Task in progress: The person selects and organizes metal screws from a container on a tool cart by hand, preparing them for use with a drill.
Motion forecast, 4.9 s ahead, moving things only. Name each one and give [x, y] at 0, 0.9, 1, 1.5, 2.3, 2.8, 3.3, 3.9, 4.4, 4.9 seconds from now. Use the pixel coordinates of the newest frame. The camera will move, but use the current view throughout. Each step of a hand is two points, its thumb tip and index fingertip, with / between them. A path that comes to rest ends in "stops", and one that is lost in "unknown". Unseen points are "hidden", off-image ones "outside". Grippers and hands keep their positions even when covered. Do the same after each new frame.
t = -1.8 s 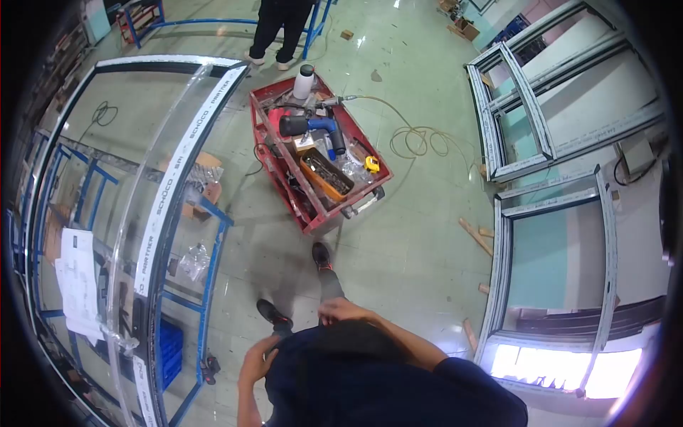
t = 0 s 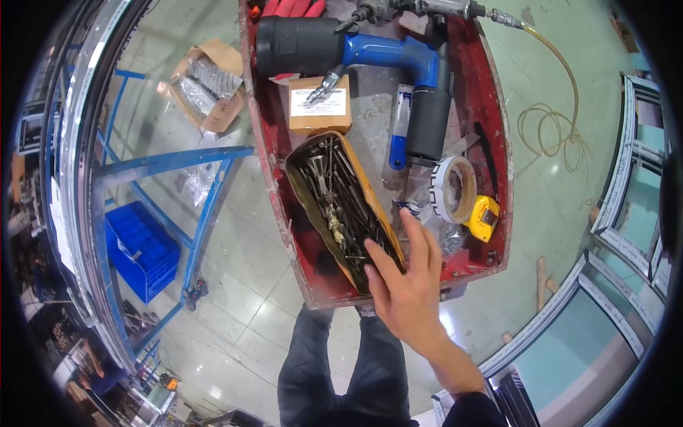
left hand: outside [329, 381]/[347, 367] [325, 377]/[333, 363] [218, 321]/[152, 258] [287, 352]/[192, 272] [337, 358]/[338, 326] [349, 414]/[350, 382] [346, 413]/[351, 376] stops
right hand: [377, 269]/[373, 243] [363, 214]/[358, 179] [390, 217]/[381, 195] [403, 252]/[395, 240] [381, 275]/[393, 265] [379, 286]/[392, 265] [384, 264]/[389, 250] [381, 251]/[383, 244] [380, 259]/[384, 248] [372, 224]/[372, 218]

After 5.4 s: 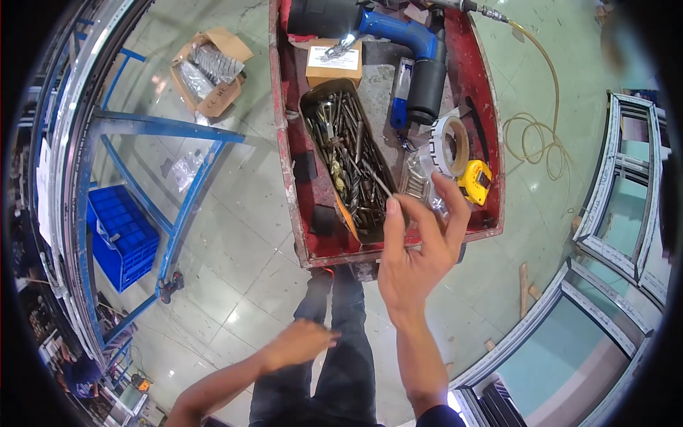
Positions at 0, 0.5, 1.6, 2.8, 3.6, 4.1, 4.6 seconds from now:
thin metal drill bit: [378, 180] [393, 222] [378, 166] hidden hidden hidden hidden
left hand: [334, 345]/[339, 336] [399, 392]/[416, 382] [346, 327]/[352, 300] [374, 204]/[386, 185] [373, 146]/[390, 132] [366, 223]/[361, 218] [372, 218]/[372, 212]
right hand: [394, 205]/[400, 199] [405, 241]/[410, 239] [391, 182]/[397, 175] [493, 182]/[498, 175] [489, 182]/[493, 177] stops

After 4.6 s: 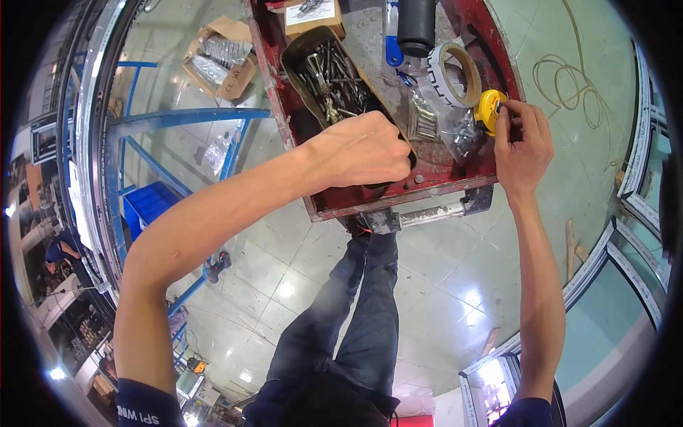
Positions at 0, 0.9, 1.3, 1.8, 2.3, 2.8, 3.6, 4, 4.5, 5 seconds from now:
black and red cordless drill: [218, 265] [218, 265] [218, 265] [218, 265] [218, 265] [220, 267] [266, 338] [312, 360] [417, 351] [439, 285]
silver twist drill bit: hidden [355, 146] [319, 157] [241, 258] hidden hidden hidden hidden hidden hidden
dark screwdriver bit: hidden hidden hidden hidden hidden hidden hidden hidden [444, 257] [426, 152]
left hand: [378, 162]/[376, 156] [328, 138]/[336, 110] [296, 153]/[302, 121] [229, 254]/[238, 236] [227, 329]/[237, 328] [259, 323]/[263, 325] [249, 315]/[261, 317] [274, 333]/[279, 340] [455, 334]/[436, 344] [455, 161]/[446, 186]
right hand: [505, 112]/[507, 105] [505, 112]/[507, 104] [504, 114]/[506, 105] [246, 267]/[249, 259] [241, 292]/[243, 289] [212, 272]/[213, 271] [256, 362]/[259, 344] [305, 364]/[310, 358] [380, 350]/[382, 343] [406, 289]/[411, 284]

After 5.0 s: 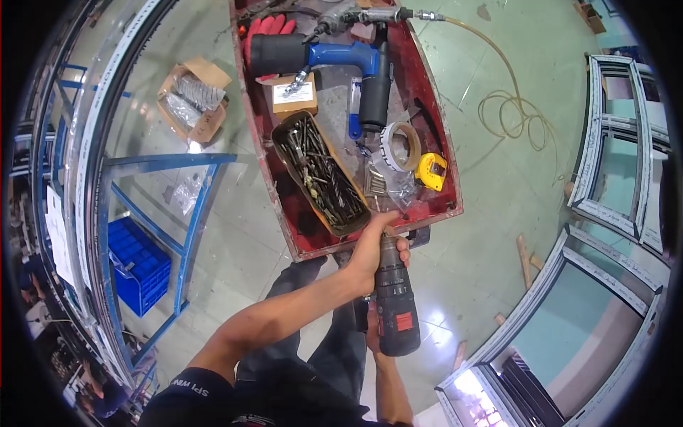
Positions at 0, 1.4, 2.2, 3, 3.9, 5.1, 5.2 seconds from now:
black and red cordless drill: [395, 301] [374, 331] [355, 328] [363, 330] [354, 326] [338, 329] [335, 328]
silver twist drill bit: hidden [363, 237] [342, 236] [345, 244] [345, 243] [318, 247] [317, 246]
left hand: [398, 215]/[392, 233] [362, 243]/[374, 264] [343, 244]/[357, 264] [344, 234]/[359, 257] [351, 243]/[366, 267] [318, 247]/[333, 270] [317, 245]/[331, 266]
right hand: [370, 306]/[373, 302] [357, 319]/[380, 300] [344, 319]/[360, 302] [348, 326]/[361, 309] [344, 317]/[356, 301] [331, 321]/[342, 306] [330, 322]/[340, 308]

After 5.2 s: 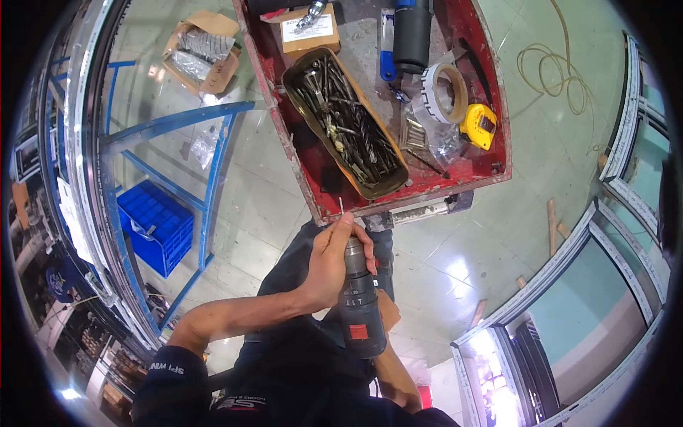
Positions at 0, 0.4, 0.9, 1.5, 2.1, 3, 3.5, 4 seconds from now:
black and red cordless drill: [361, 301] [359, 299] [359, 305] [353, 303] [378, 315] outside [527, 11] outside
silver twist drill bit: [343, 212] [343, 219] [342, 219] [333, 216] [279, 178] [337, 195] hidden hidden
left hand: [343, 212]/[359, 236] [341, 217]/[359, 237] [338, 217]/[357, 235] [331, 218]/[347, 237] [277, 183]/[305, 197] [354, 218]/[323, 197] [353, 205]/[321, 201] [362, 209]/[362, 191]
right hand: [356, 294]/[368, 279] [354, 296]/[364, 287] [356, 301]/[366, 294] [347, 302]/[358, 295] [358, 315]/[375, 306] outside outside [429, 16]/[441, 9]

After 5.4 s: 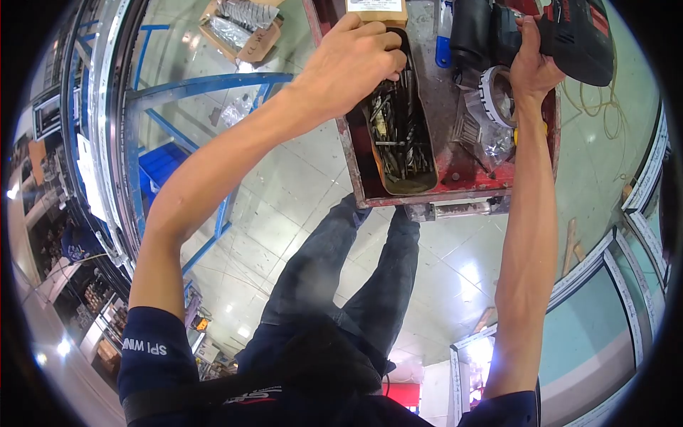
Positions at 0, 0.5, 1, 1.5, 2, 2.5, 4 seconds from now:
black and red cordless drill: [571, 37] [575, 45] [585, 67] hidden hidden hidden hidden
left hand: [396, 74]/[395, 64] [388, 77]/[387, 68] [372, 103]/[374, 98] [392, 97]/[396, 91] [387, 90]/[411, 80] [379, 115]/[396, 99] [377, 100]/[401, 93]

